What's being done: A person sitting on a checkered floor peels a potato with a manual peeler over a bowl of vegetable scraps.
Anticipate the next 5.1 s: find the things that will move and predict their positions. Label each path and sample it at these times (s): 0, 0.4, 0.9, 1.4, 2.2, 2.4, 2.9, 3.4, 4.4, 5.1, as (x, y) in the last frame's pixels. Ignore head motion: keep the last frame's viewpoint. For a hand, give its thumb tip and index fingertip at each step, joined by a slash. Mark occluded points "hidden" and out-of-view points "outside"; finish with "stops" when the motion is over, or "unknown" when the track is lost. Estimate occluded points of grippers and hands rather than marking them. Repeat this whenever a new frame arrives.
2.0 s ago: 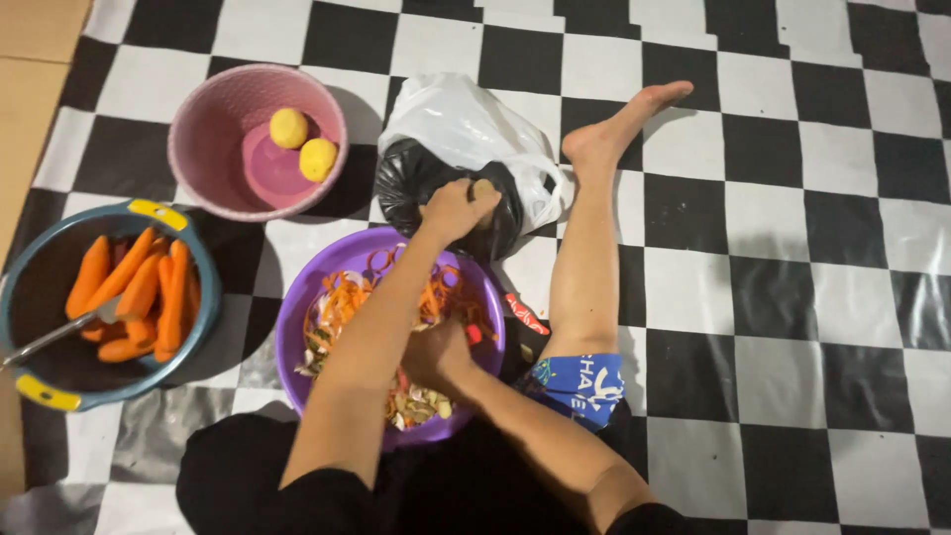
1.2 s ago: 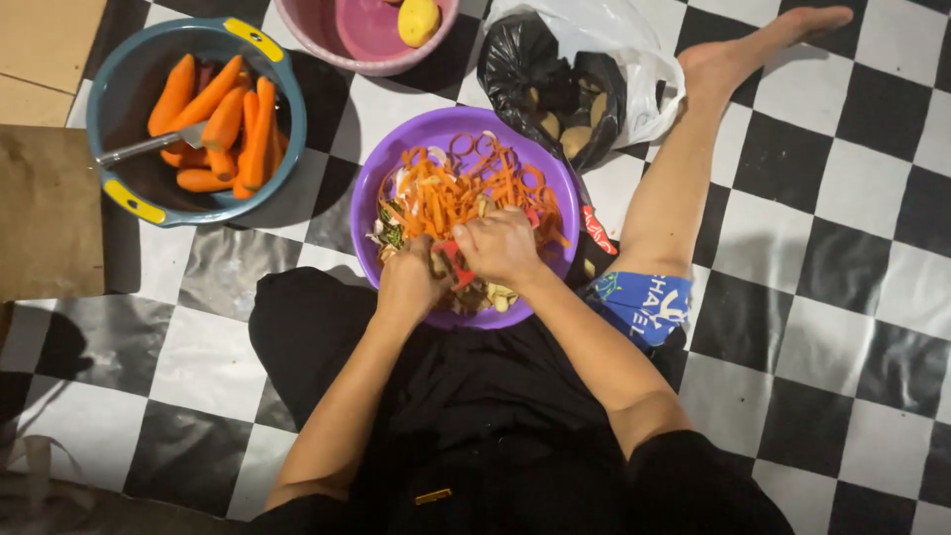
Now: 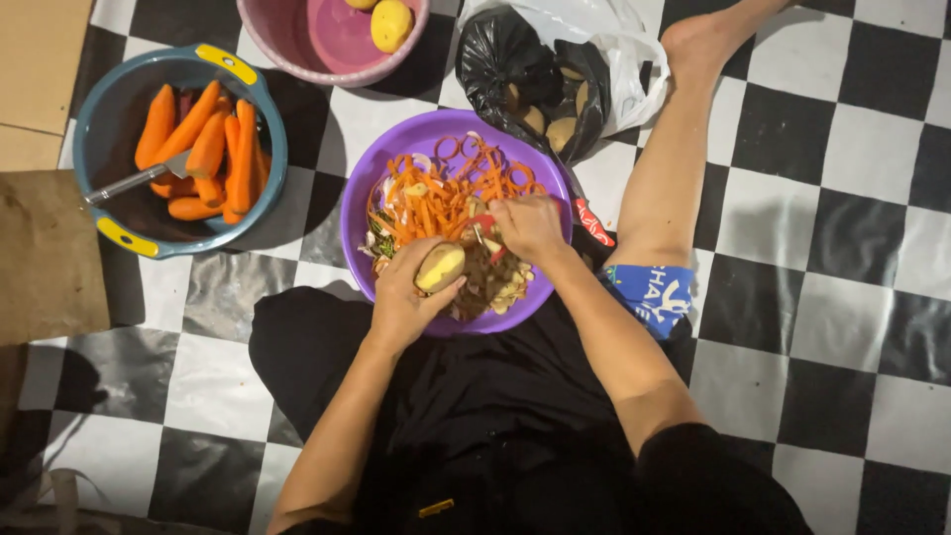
red vegetable peeler: (487, 235) (489, 235) (462, 256) (464, 256) (482, 242) (466, 250) (465, 256) (475, 244) (475, 254) (470, 254)
left hand: (465, 282)/(443, 239) (463, 283)/(433, 238) (453, 281)/(429, 232) (455, 284)/(441, 240) (458, 277)/(434, 239) (450, 283)/(436, 245) (454, 282)/(437, 249) (456, 276)/(426, 230) (440, 288)/(418, 240) (458, 298)/(429, 232)
right hand: (494, 205)/(511, 225) (491, 204)/(509, 226) (461, 220)/(485, 240) (460, 220)/(480, 237) (488, 209)/(509, 232) (464, 215)/(486, 233) (462, 219)/(485, 238) (479, 211)/(504, 232) (481, 213)/(500, 240) (468, 217)/(489, 241)

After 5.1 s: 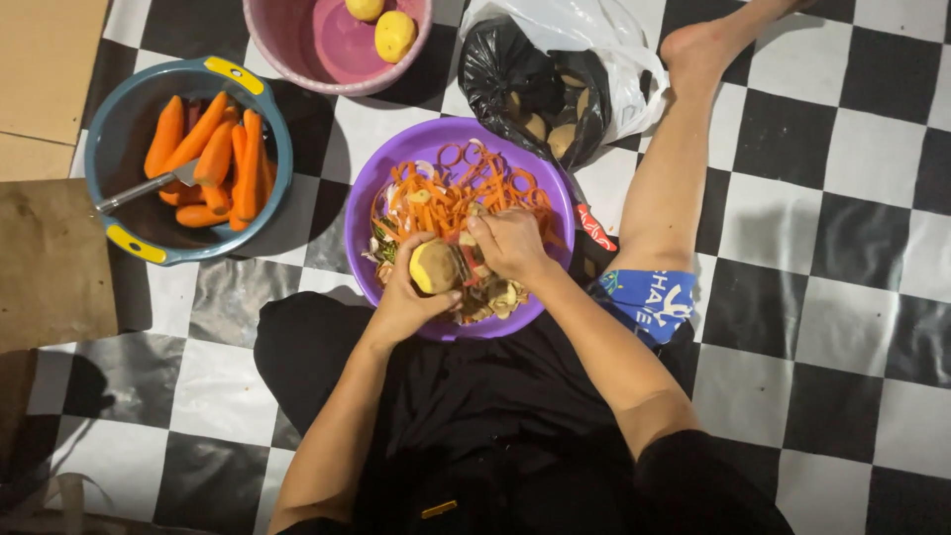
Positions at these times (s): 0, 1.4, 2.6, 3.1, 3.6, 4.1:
right hand: (470, 221)/(491, 244) (486, 212)/(504, 231) (479, 215)/(500, 238) (475, 219)/(499, 241) (482, 217)/(497, 231) (495, 214)/(514, 233)

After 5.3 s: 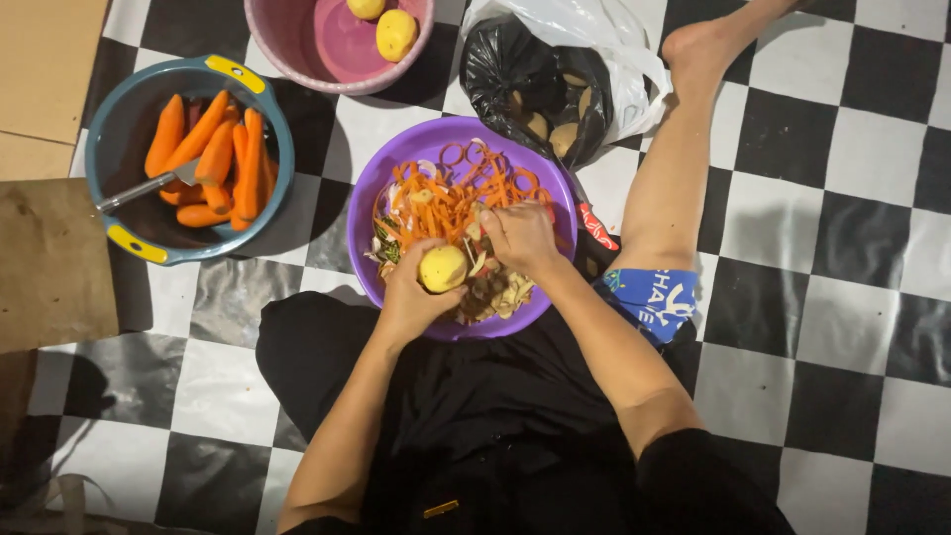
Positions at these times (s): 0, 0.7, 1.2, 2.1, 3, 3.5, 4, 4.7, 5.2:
large oval potato: (443, 269) (440, 262) (437, 267) (442, 276) (446, 271) (451, 273) (455, 273) (416, 246) (442, 262)
red vegetable peeler: (481, 253) (473, 259) (470, 259) (497, 242) (498, 230) (485, 235) (499, 221) (484, 229) (461, 252)
left hand: (469, 294)/(443, 240) (450, 286)/(434, 234) (454, 296)/(440, 241) (466, 307)/(447, 249) (464, 300)/(439, 245) (462, 307)/(450, 246) (461, 306)/(457, 244) (414, 238)/(415, 215) (456, 285)/(437, 235)
right hand: (482, 214)/(505, 236) (470, 226)/(492, 238) (469, 224)/(489, 242) (497, 208)/(517, 226) (500, 203)/(520, 221) (483, 211)/(495, 217) (500, 198)/(521, 214) (493, 208)/(511, 230) (458, 224)/(481, 237)

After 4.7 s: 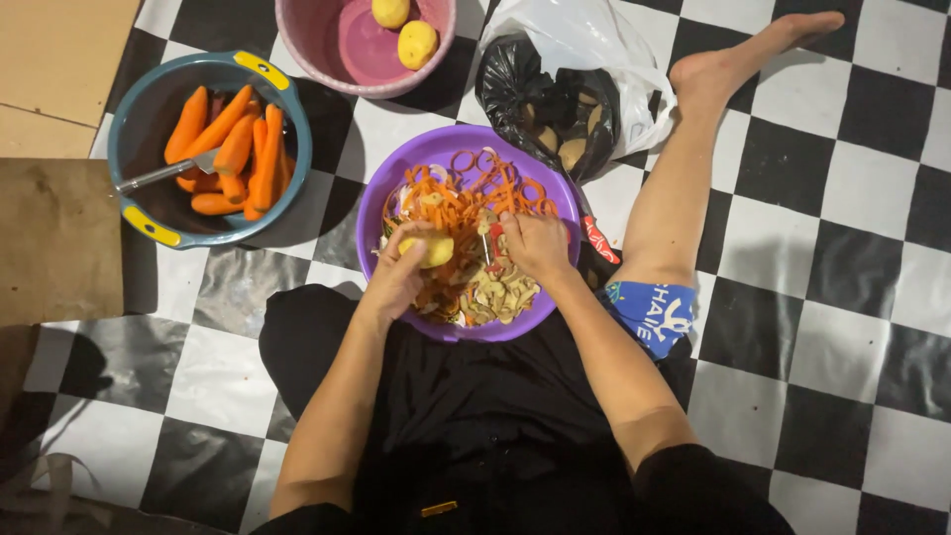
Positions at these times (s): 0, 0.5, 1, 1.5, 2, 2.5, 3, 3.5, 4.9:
large oval potato: (428, 250) (451, 268) (459, 274) (454, 268) (454, 270) (452, 272) (446, 268) (448, 271) (453, 274)
red vegetable peeler: (493, 238) (470, 259) (478, 265) (500, 249) (479, 260) (503, 243) (483, 263) (487, 261) (494, 258)
left hand: (427, 241)/(429, 220) (464, 291)/(447, 242) (470, 305)/(458, 244) (472, 290)/(439, 223) (476, 288)/(453, 245) (472, 289)/(444, 245) (462, 289)/(443, 242) (456, 303)/(450, 243) (473, 303)/(452, 247)
right hand: (503, 218)/(519, 241) (470, 232)/(490, 246) (479, 242)/(495, 255) (504, 223)/(516, 240) (475, 236)/(492, 245) (506, 217)/(518, 233) (478, 236)/(488, 244) (491, 229)/(504, 243) (499, 228)/(514, 247)

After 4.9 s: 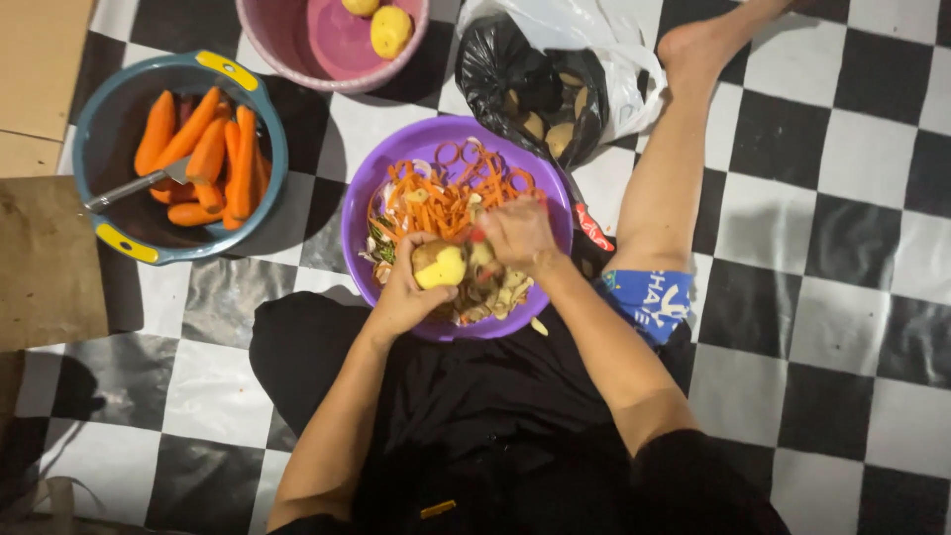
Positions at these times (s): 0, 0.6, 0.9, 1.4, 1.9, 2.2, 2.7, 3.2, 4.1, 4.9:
red vegetable peeler: (480, 247) (473, 256) (489, 229) (455, 259) (464, 254) (484, 236) (486, 232) (473, 245) (483, 236) (482, 235)
left hand: (461, 294)/(437, 238) (451, 287)/(439, 238) (436, 296)/(446, 250) (451, 290)/(434, 248) (456, 290)/(444, 241) (462, 285)/(443, 234) (464, 286)/(445, 237) (463, 282)/(441, 241) (461, 277)/(444, 233) (459, 274)/(428, 235)
right hand: (483, 216)/(500, 234) (478, 229)/(496, 244) (497, 201)/(513, 222) (454, 232)/(475, 240) (462, 221)/(484, 232) (490, 206)/(506, 224) (493, 202)/(512, 220) (479, 213)/(500, 229) (491, 205)/(508, 227) (489, 207)/(510, 232)

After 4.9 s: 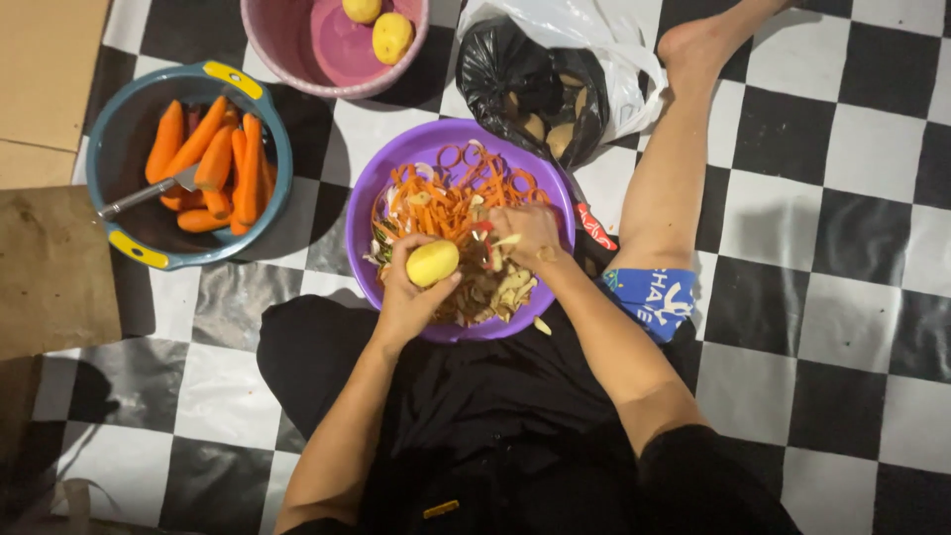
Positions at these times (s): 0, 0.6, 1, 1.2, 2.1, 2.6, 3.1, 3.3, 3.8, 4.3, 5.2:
large oval potato: (432, 263) (440, 265) (435, 268) (422, 254) (331, 38) stops
red vegetable peeler: (484, 239) (476, 237) (469, 248) (485, 226) (509, 210) (487, 227) (492, 226) (494, 225) (499, 224) (480, 248) (482, 256)
small brown potato: (559, 140) (559, 140) (559, 140) (559, 140) (559, 140) (559, 140) (510, 168) (492, 178) (448, 204) (435, 276) (433, 266)
left hand: (461, 279)/(431, 239) (445, 291)/(437, 242) (433, 293)/(434, 241) (417, 281)/(418, 224) (513, 317)/(530, 306) (434, 239)/(413, 210) (545, 144)/(541, 130) (549, 150)/(542, 115) (424, 173)/(427, 179) (465, 293)/(424, 239) (456, 283)/(424, 240)
right hand: (491, 212)/(512, 236) (475, 216)/(493, 228) (472, 217)/(492, 236) (487, 205)/(515, 225) (474, 209)/(478, 205) (490, 242)/(500, 222) (472, 249)/(470, 249) (467, 245)/(465, 246) (495, 240)/(515, 221) (488, 224)/(492, 241) (473, 227)/(502, 248)

